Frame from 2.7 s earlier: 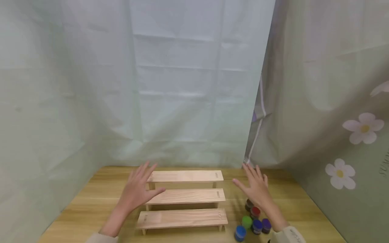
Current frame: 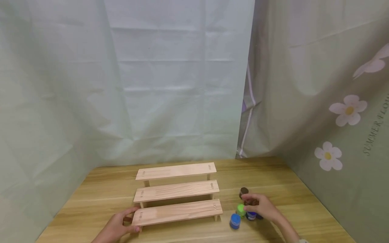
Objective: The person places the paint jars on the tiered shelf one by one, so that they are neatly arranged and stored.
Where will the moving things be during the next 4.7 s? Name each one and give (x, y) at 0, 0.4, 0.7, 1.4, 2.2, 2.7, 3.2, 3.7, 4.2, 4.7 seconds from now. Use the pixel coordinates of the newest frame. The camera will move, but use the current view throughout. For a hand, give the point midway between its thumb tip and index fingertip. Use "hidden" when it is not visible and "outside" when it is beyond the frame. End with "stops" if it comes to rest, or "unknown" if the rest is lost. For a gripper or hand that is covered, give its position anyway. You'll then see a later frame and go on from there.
green paint jar: (241, 211) (241, 211) (241, 211) (241, 210) (241, 201) (222, 176) (193, 169) (174, 169) (165, 169) (159, 171)
right hand: (236, 204) (234, 206) (234, 208) (234, 209) (234, 198) (215, 175) (186, 167) (167, 167) (158, 166) (152, 168)

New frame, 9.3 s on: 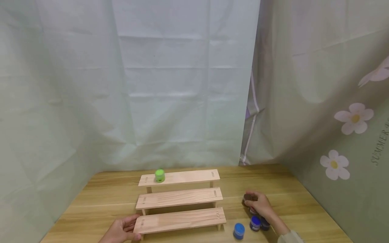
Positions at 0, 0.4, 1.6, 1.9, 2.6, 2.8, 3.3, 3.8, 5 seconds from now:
dark brown paint jar: (247, 200) (246, 197) (205, 167) (193, 168) (183, 174) stops
right hand: (239, 199) (239, 195) (198, 164) (185, 166) (173, 172) (173, 173) (173, 173) (175, 171) (229, 178)

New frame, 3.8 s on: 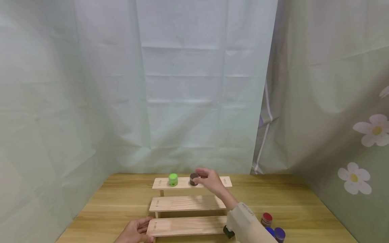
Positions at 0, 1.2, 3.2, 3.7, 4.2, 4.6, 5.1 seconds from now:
right hand: (187, 175) (241, 185) (275, 224) (274, 227) (272, 230) (271, 230) (272, 226)

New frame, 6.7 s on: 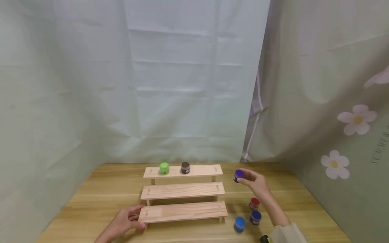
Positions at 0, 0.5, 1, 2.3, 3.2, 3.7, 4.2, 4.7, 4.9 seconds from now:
purple paint jar: (239, 176) (223, 165) (212, 164) (205, 166) stops
right hand: (232, 175) (217, 164) (205, 163) (198, 165) (197, 166) (208, 167) (224, 171) (239, 180) (244, 183)

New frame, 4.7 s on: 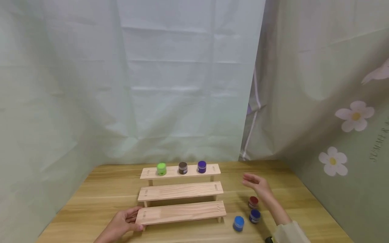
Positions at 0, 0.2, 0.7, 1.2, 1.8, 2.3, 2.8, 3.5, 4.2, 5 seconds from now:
light blue paint jar: (238, 223) (238, 223) (238, 223) (238, 223) (238, 223) (238, 223) (238, 223) (238, 223) (240, 211) (215, 182)
right hand: (237, 179) (242, 182) (247, 189) (246, 193) (238, 206) (234, 213) (232, 216) (231, 221) (232, 209) (209, 179)

